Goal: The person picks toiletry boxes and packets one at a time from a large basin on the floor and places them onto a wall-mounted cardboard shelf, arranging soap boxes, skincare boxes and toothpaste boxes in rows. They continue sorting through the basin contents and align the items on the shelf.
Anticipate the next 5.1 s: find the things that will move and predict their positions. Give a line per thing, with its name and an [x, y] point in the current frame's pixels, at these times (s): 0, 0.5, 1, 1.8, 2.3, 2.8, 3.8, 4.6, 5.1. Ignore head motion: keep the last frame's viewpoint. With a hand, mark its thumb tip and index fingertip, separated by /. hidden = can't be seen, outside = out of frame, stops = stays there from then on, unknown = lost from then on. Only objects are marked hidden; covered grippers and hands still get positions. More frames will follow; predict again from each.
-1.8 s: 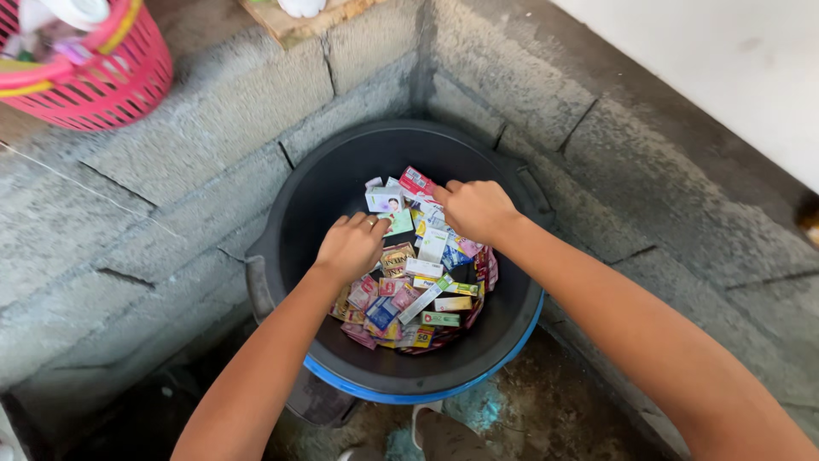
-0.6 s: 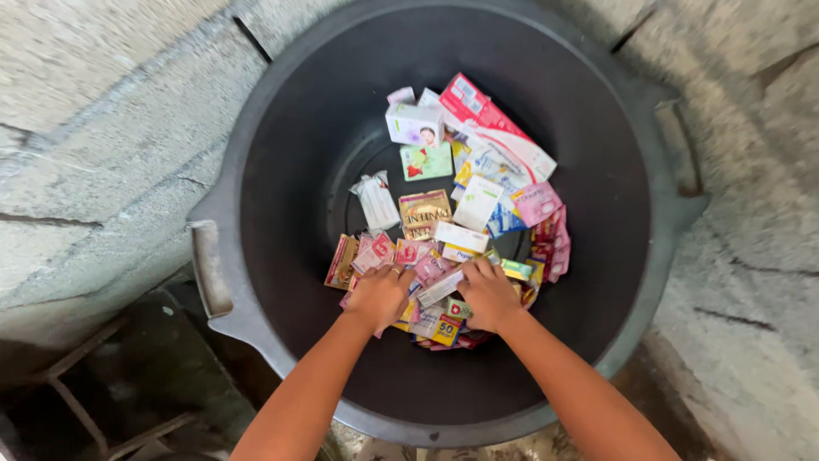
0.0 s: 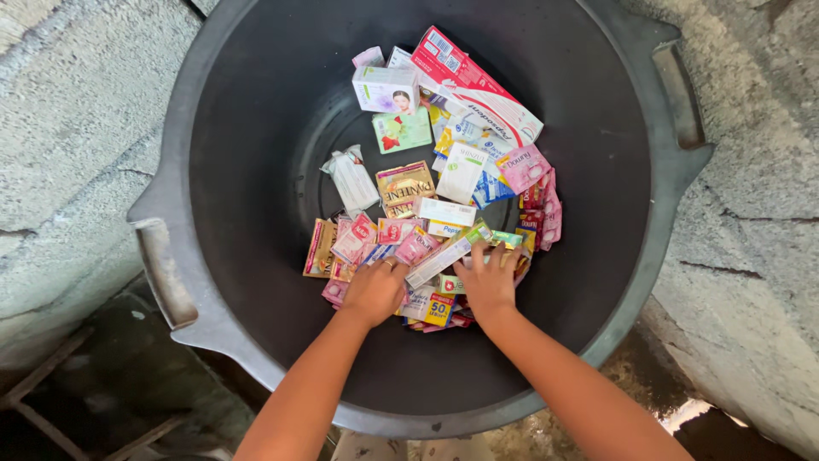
green Zen soap box: [454, 284] [454, 284] [459, 276] [425, 236] [473, 228] [480, 230] hidden hidden hidden
white and yellow Zen soap box: hidden hidden hidden [397, 250] [385, 257] [387, 225] hidden hidden hidden
left hand: [400, 284]/[403, 270] [403, 291]/[404, 279] [408, 291]/[410, 282] [435, 269]/[411, 233] [404, 255]/[385, 230] [397, 217]/[396, 189] unknown
right hand: [472, 278]/[462, 259] [478, 287]/[466, 268] [483, 286]/[478, 254] [457, 222]/[456, 201] [509, 196]/[492, 185] [514, 187]/[488, 180] unknown

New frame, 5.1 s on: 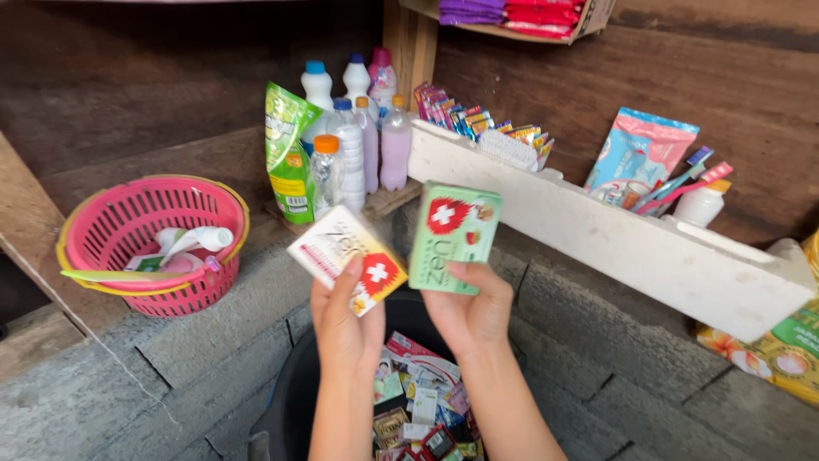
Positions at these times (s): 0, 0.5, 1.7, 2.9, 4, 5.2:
green Zen soap box: [454, 238] [345, 240] outside hidden hidden hidden
white and yellow Zen soap box: [347, 260] [175, 316] outside hidden hidden hidden
left hand: [356, 261]/[346, 236] [191, 322]/[175, 262] outside unknown
right hand: [454, 267]/[451, 216] [359, 261]/[335, 207] outside unknown

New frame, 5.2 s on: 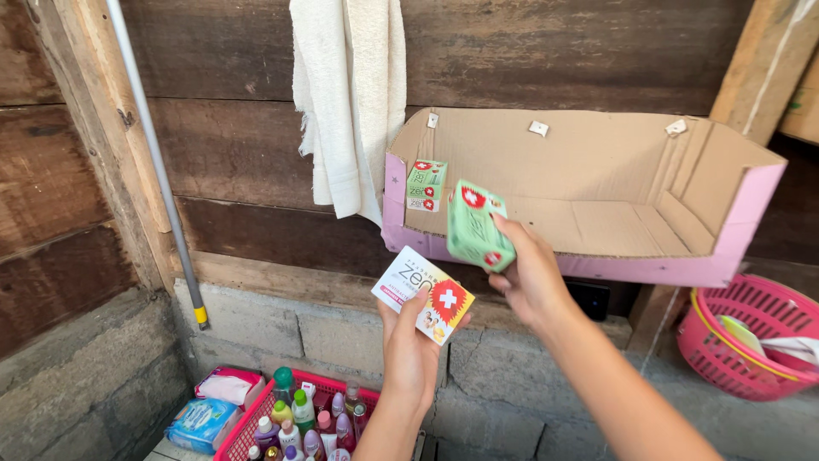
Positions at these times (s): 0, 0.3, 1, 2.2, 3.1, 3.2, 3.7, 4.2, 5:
green Zen soap box: [480, 227] [458, 179] [430, 160] [436, 175] stops
white and yellow Zen soap box: [424, 296] [422, 274] [417, 253] [430, 250] [478, 268] [487, 267] [496, 236] [476, 148] [432, 155]
left hand: [420, 293]/[406, 272] [420, 274]/[405, 254] [414, 253]/[407, 234] [406, 245]/[417, 226] [433, 278]/[449, 272] [461, 286]/[465, 278] [490, 264]/[495, 260] [469, 254]/[465, 248] [465, 251]/[463, 245]
right hand: [502, 219]/[493, 227] [476, 170]/[483, 182] [436, 152]/[437, 159] [451, 221]/[460, 187] [516, 297]/[520, 267] [538, 275]/[536, 250] [523, 239]/[507, 253] [497, 136]/[491, 161] [446, 142]/[450, 156]

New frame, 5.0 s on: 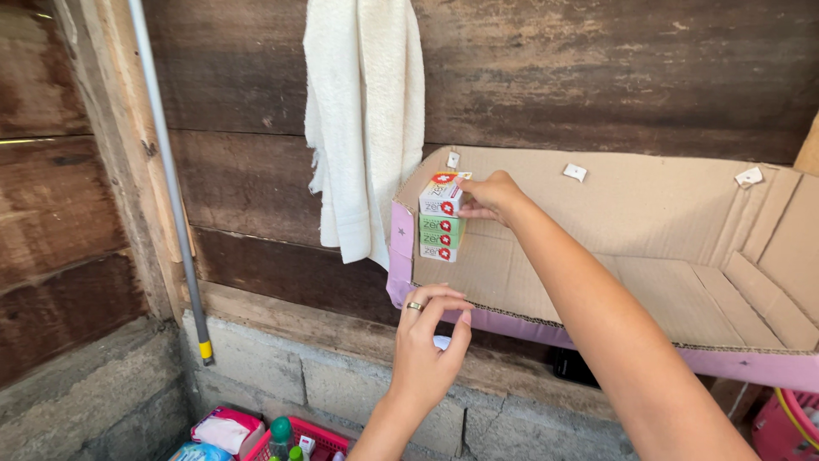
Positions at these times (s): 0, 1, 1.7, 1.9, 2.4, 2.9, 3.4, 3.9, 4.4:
left hand: [465, 317]/[463, 310] [454, 345]/[454, 336] [460, 358]/[459, 350] [459, 366]/[458, 357] [449, 378]/[448, 367] [462, 434]/[436, 432] outside outside unknown
right hand: [458, 180]/[463, 195] [443, 256]/[442, 184] [439, 229]/[443, 187] [443, 227]/[445, 193] [442, 232]/[449, 190] [484, 284]/[496, 271] [548, 416]/[583, 413] outside outside

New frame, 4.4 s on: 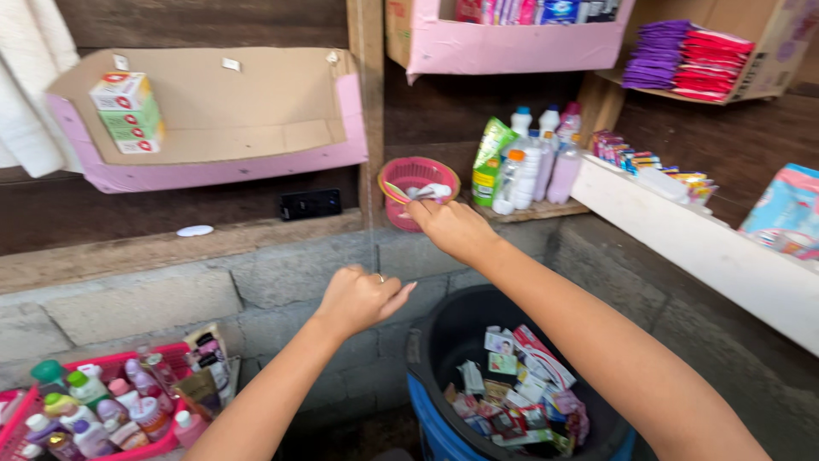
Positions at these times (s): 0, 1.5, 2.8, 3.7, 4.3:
left hand: [406, 281]/[393, 285] [560, 251]/[552, 246] [531, 280]/[534, 270] [513, 351]/[516, 340] [500, 398]/[502, 381]
right hand: [423, 222]/[414, 208] [582, 237]/[582, 230] [564, 280]/[560, 270] [548, 347]/[545, 340] [547, 397]/[543, 386]

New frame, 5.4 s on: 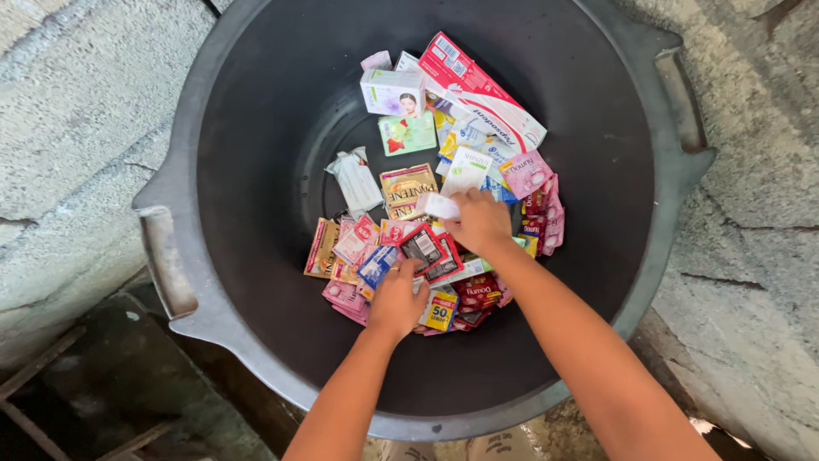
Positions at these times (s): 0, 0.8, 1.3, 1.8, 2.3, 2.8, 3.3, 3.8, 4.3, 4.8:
white Shinzui soap box with red flower: [439, 206] [427, 220] [406, 235] [404, 232] [404, 225] [391, 225] [387, 227] [366, 211] [270, 208] hidden
white Shinzui soap box with blue flower: [466, 172] [466, 172] [466, 172] [466, 172] [464, 172] [473, 162] [495, 165] [547, 186] [550, 163] hidden
left hand: [424, 283]/[418, 262] [421, 243]/[404, 226] [404, 235]/[398, 227] [397, 230]/[397, 227] [362, 223]/[392, 220] [363, 220]/[388, 219] [358, 219]/[385, 218] [318, 206]/[370, 191] [156, 216]/[261, 167] unknown
right hand: [445, 224]/[455, 199] [438, 238]/[453, 187] [447, 219]/[438, 211] [462, 200]/[492, 185] [447, 197]/[481, 191] [476, 181]/[478, 178] [486, 198]/[518, 171] [519, 223]/[537, 219] [512, 198]/[591, 150] unknown

